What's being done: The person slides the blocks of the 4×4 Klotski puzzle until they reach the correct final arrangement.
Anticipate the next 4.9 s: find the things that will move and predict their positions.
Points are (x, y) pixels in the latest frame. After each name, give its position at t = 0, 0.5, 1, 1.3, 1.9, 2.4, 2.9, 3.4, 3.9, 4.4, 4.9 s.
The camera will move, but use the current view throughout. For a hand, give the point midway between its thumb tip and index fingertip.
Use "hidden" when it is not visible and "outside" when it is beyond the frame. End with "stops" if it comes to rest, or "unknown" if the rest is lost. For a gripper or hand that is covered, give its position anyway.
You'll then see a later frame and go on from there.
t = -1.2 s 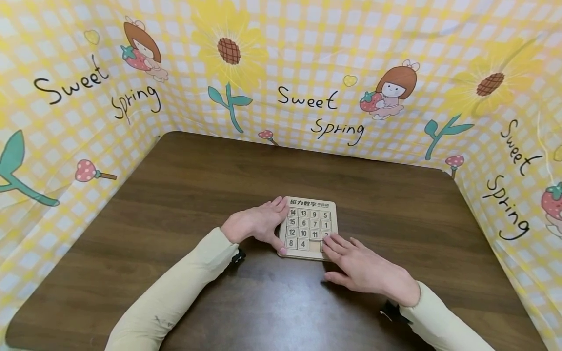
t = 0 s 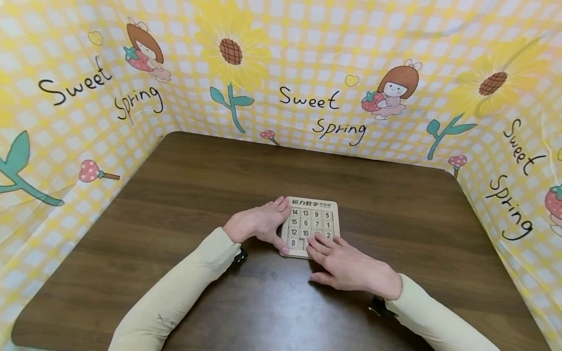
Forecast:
number 8 tile: (293, 243) (293, 243) (293, 243) (293, 243) (300, 243) (305, 244) stops
right hand: (299, 260) (306, 260) (294, 259) (286, 258) (288, 258) (298, 258) (296, 250) (286, 245) (285, 247) (285, 257) (286, 240)

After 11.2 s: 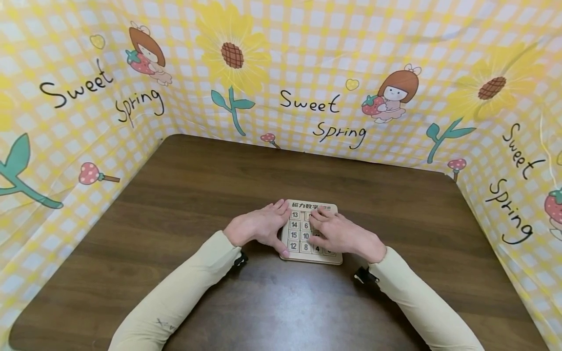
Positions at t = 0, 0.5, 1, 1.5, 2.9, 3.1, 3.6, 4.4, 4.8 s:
right hand: (298, 227) (297, 226) (320, 225) (321, 228) (313, 232) (316, 238) (316, 240) (315, 232) (318, 243)

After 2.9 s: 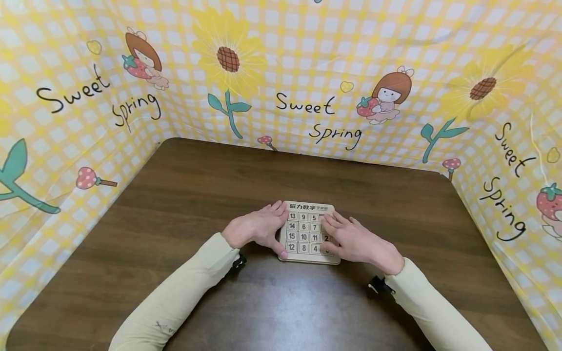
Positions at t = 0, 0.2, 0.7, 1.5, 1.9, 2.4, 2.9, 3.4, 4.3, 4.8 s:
right hand: (310, 232) (313, 239) (314, 240) (313, 233) (316, 244) unknown

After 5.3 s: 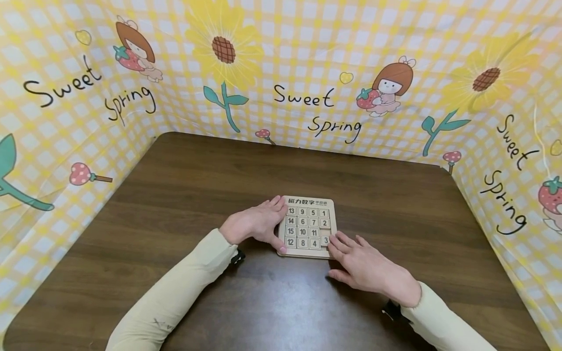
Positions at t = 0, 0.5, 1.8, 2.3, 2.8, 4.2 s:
right hand: (318, 256) (316, 249) (316, 258) (302, 258) (294, 259) (282, 255)

